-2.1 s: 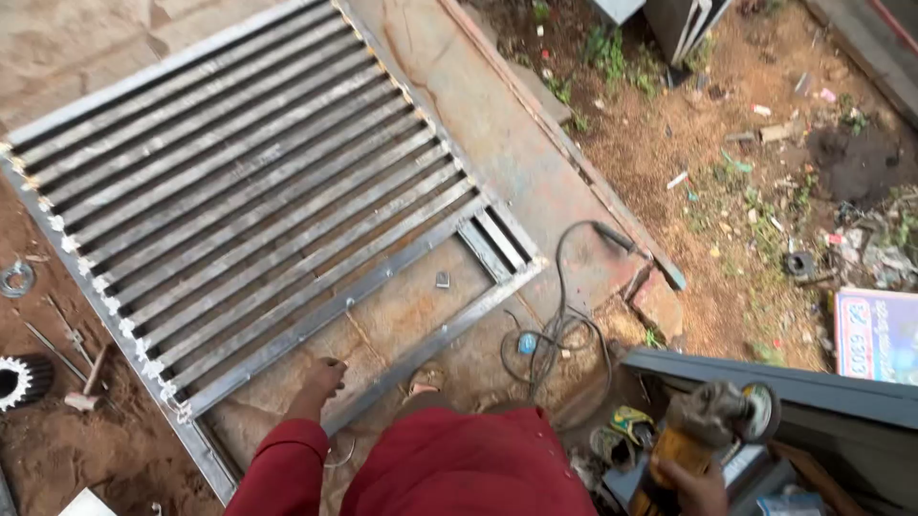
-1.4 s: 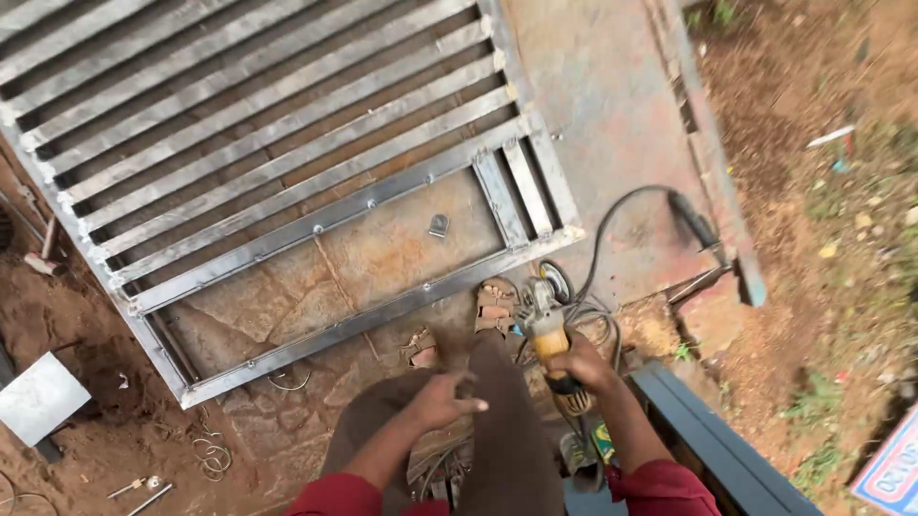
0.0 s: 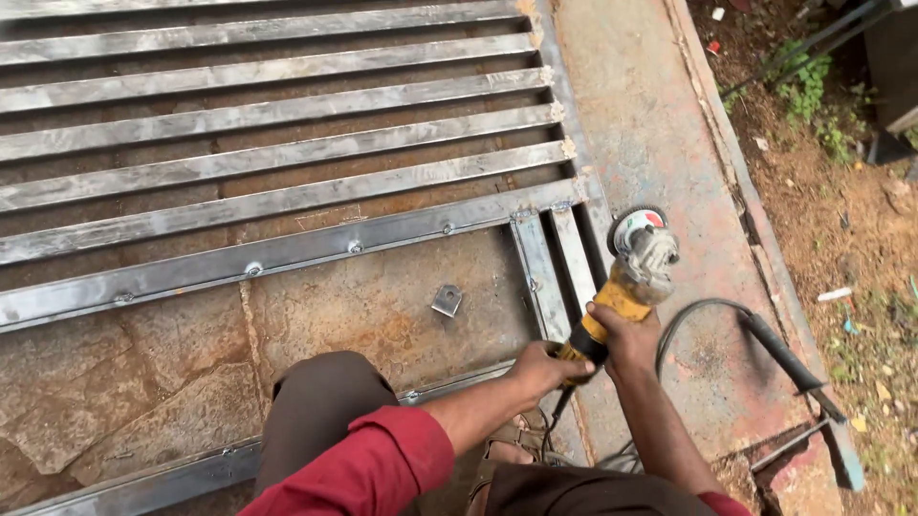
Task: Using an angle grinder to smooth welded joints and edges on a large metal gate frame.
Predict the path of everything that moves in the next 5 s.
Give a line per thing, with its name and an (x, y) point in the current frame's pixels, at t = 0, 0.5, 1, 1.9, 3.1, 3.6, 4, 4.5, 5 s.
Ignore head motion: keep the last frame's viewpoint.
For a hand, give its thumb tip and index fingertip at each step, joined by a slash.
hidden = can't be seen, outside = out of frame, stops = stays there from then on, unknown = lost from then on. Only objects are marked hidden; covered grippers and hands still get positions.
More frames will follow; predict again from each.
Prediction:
yellow angle grinder: (620, 298) (612, 277) (577, 255) (550, 233) (550, 234) (549, 235) (548, 235) (553, 236) (565, 233)
left hand: (592, 372)/(569, 358) (580, 338)/(547, 333) (544, 391)/(530, 344) (450, 385)/(428, 343) (445, 389)/(427, 349) stops
right hand: (593, 304)/(613, 283) (584, 279)/(604, 263) (558, 268)/(578, 251) (534, 247)/(564, 226) (535, 252)/(562, 227) (536, 254)/(561, 224) (536, 256)/(565, 226) (539, 253)/(570, 223) (549, 250)/(582, 222)

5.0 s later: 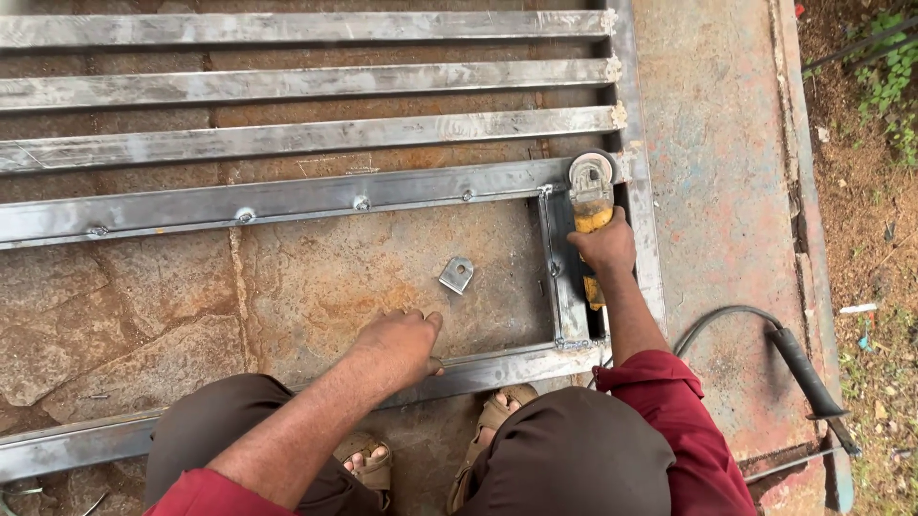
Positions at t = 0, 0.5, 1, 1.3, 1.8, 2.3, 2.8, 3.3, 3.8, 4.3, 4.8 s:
yellow angle grinder: (594, 222) (593, 224) (589, 224) (584, 230) (575, 225) (573, 233) (575, 229) (589, 221) (597, 218) (582, 210) (564, 226)
left hand: (437, 379)/(424, 328) (441, 382)/(427, 335) (442, 381)/(429, 334) (443, 383)/(433, 335) (443, 376)/(430, 331) (440, 386)/(428, 338) (441, 383)/(429, 334) (440, 384)/(429, 333) (431, 387)/(419, 337) (415, 383)/(401, 329) (441, 381)/(427, 333)
right hand: (573, 239)/(615, 213) (575, 240)/(611, 215) (572, 241)/(609, 210) (567, 248)/(595, 215) (561, 248)/(593, 213) (557, 255)/(593, 218) (556, 251)/(593, 220) (564, 235)/(605, 211) (571, 228)/(611, 216) (560, 220)/(595, 205) (544, 239)/(576, 221)

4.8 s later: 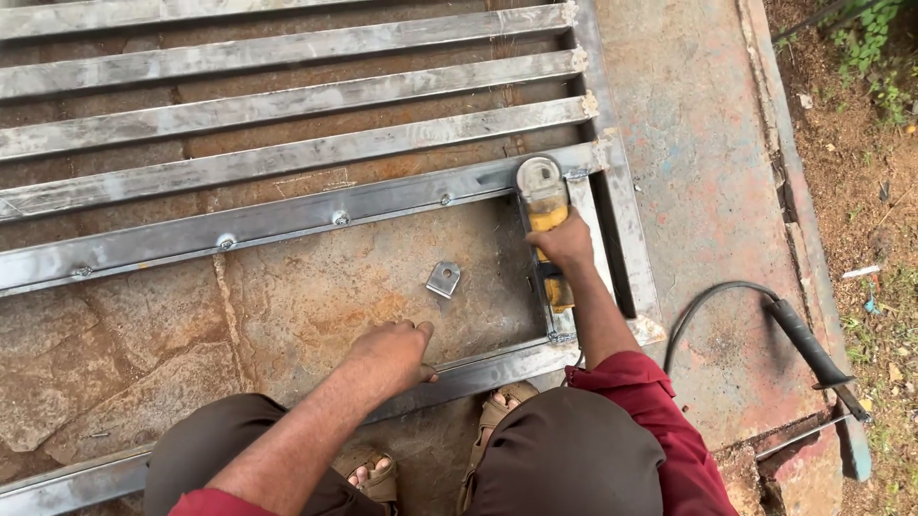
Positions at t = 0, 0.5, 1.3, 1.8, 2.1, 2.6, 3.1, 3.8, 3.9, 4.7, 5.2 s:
yellow angle grinder: (548, 222) (601, 213) (601, 212) (602, 215) (606, 214) (612, 211) (607, 205) (601, 209) (609, 212) (566, 208) (555, 213)
left hand: (434, 388)/(418, 341) (425, 385)/(407, 345) (420, 386)/(406, 338) (424, 381)/(409, 337) (423, 379)/(406, 338) (422, 382)/(406, 338) (421, 375)/(405, 336) (417, 376)/(402, 338) (420, 377)/(406, 332) (419, 378)/(405, 333) (423, 385)/(409, 342)
right hand: (529, 237)/(560, 215) (579, 225)/(612, 209) (582, 224)/(622, 201) (583, 230)/(618, 209) (586, 225)/(622, 206) (591, 224)/(634, 201) (588, 222)/(626, 201) (582, 226)/(614, 207) (583, 222)/(619, 206) (548, 228)/(582, 204) (540, 232)/(573, 205)

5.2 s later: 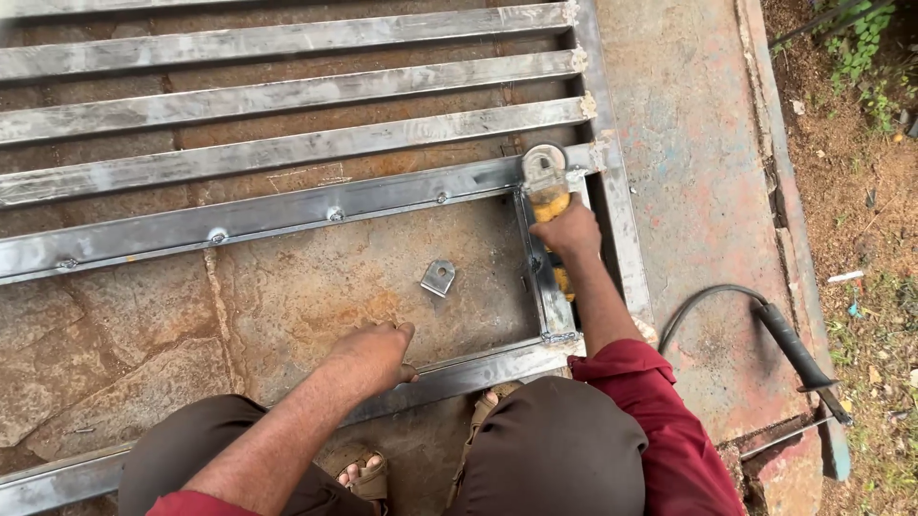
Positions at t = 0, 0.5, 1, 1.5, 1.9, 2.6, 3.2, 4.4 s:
yellow angle grinder: (551, 212) (613, 208) (575, 228) (587, 320) (575, 338) (590, 320) (597, 319) (585, 307)
left hand: (415, 383)/(402, 339) (410, 380)/(394, 338) (427, 387)/(414, 342) (452, 373)/(441, 336) (595, 416)/(564, 376) (623, 371)/(577, 327) (628, 367)/(589, 324) (592, 351)/(570, 313)
right hand: (535, 230)/(569, 204) (587, 221)/(621, 210) (556, 241)/(584, 222) (570, 337)/(595, 316) (562, 358)/(580, 336) (577, 334)/(597, 319) (587, 331)/(606, 315) (566, 314)/(599, 297)

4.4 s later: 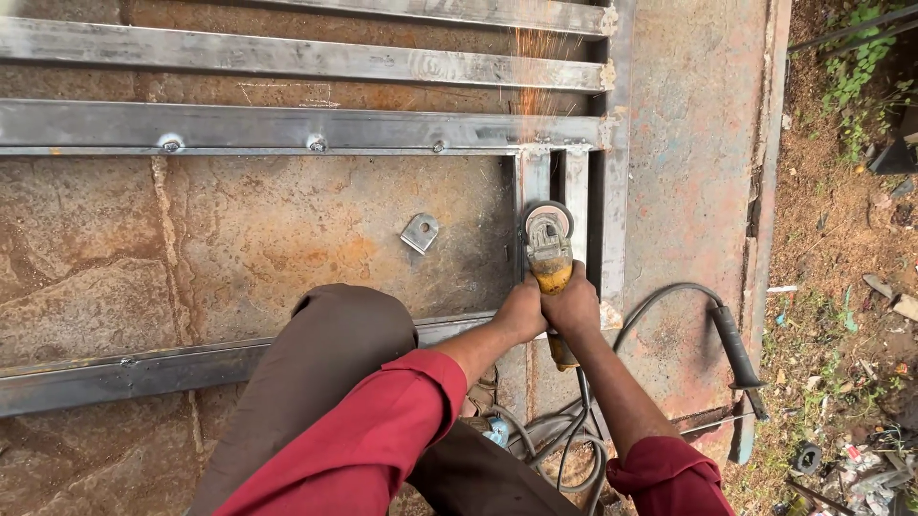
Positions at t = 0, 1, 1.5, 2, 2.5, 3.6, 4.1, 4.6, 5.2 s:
yellow angle grinder: (552, 275) (554, 272) (556, 278) (556, 271) (555, 272) (558, 270) (552, 269) (596, 361) (596, 352)
left hand: (551, 318)/(536, 278) (549, 313)/(535, 281) (553, 325)/(540, 284) (553, 316)/(536, 278) (555, 318)/(540, 283) (549, 315)/(539, 285) (543, 312)/(534, 277) (542, 417)/(560, 361) (486, 386)/(487, 362)
right hand: (534, 280)/(568, 267) (536, 281)/(570, 266) (536, 290)/(572, 273) (534, 279)/(572, 266) (538, 288)/(573, 263) (532, 275)/(570, 265) (529, 275)/(567, 264) (575, 362)/(598, 356) (574, 354)/(615, 353)

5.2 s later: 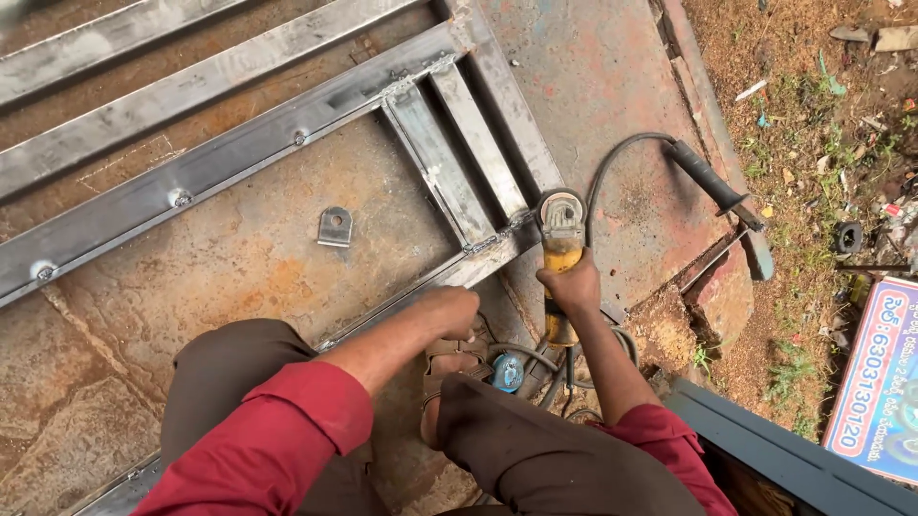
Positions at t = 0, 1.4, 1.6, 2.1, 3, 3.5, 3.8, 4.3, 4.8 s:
yellow angle grinder: (561, 261) (551, 256) (552, 254) (557, 254) (557, 256) (558, 257) (538, 257) (551, 262) (544, 263)
left hand: (467, 344)/(461, 322) (447, 314)/(448, 299) (450, 319)/(447, 301) (446, 315)/(444, 296) (445, 313)/(446, 297) (446, 315)/(444, 298) (444, 313)/(446, 300) (446, 318)/(443, 302) (446, 310)/(446, 296)
right hand: (540, 274)/(579, 252) (536, 280)/(580, 245) (534, 274)/(579, 240) (538, 271)/(585, 241) (539, 273)/(575, 247) (540, 274)/(580, 247) (520, 284)/(555, 247) (536, 288)/(573, 253) (532, 287)/(563, 249)

